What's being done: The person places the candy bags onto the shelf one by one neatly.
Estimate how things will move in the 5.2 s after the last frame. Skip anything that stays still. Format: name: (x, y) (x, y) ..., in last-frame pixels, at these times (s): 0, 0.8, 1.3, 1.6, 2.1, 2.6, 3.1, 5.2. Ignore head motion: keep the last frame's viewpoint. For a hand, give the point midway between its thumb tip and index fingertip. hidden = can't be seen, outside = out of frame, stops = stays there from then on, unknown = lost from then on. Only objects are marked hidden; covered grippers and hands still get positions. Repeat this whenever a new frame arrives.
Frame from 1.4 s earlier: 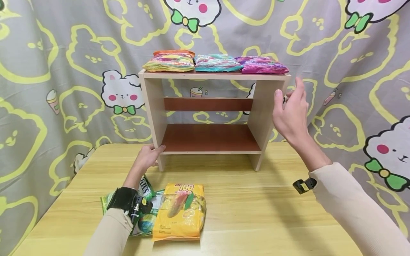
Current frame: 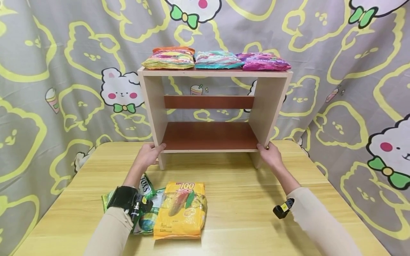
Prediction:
left hand: (163, 145) (164, 145) (163, 145) (163, 145) (163, 145) (154, 161) (136, 174) (129, 180)

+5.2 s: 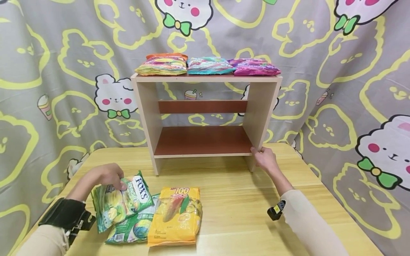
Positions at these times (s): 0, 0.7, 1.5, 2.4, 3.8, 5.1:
green Fox's candy bag: (122, 201) (128, 190) (145, 174) (197, 144) (214, 143) (214, 143)
left hand: (123, 186) (131, 180) (144, 163) (188, 137) (203, 143) (219, 160)

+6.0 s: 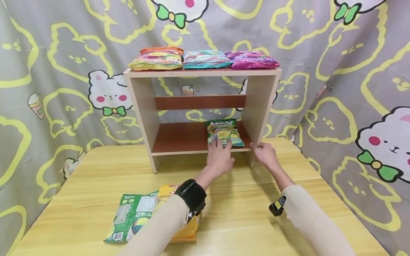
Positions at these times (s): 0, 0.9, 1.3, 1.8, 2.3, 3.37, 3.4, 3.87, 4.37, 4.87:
green Fox's candy bag: (225, 134) (233, 130) stops

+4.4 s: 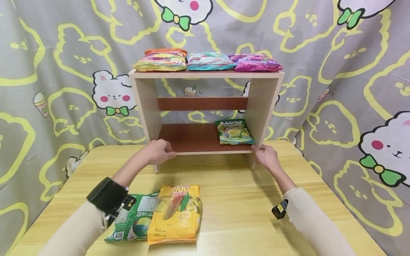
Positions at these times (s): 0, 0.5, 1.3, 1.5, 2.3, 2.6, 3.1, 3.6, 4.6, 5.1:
green Fox's candy bag: (135, 217) (135, 217) (136, 217) (136, 217) (133, 203) (132, 198) (130, 192) (121, 180) (135, 175) (129, 190)

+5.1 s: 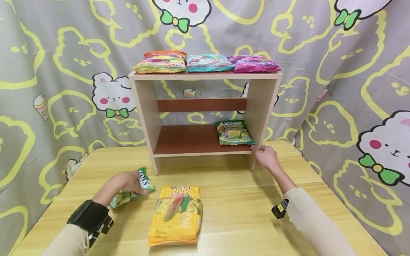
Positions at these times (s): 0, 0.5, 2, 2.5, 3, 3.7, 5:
green Fox's candy bag: (131, 190) (131, 189) (130, 189) (130, 190) (129, 190) (132, 185) (156, 163)
left hand: (140, 187) (132, 179) (127, 180) (126, 181) (127, 177) (134, 175) (158, 158)

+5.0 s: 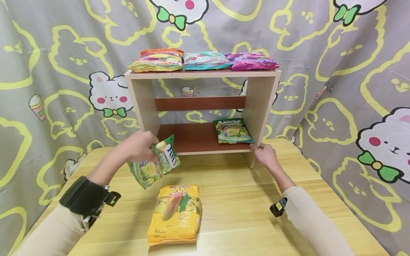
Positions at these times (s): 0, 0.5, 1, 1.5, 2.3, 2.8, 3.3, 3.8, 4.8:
green Fox's candy bag: (154, 163) (171, 144) (176, 139) (187, 139) (193, 138) (198, 138) (199, 138) (198, 137) (201, 133)
left hand: (156, 157) (168, 138) (170, 136) (180, 135) (186, 136) (190, 139) (201, 135) (212, 148) (214, 144)

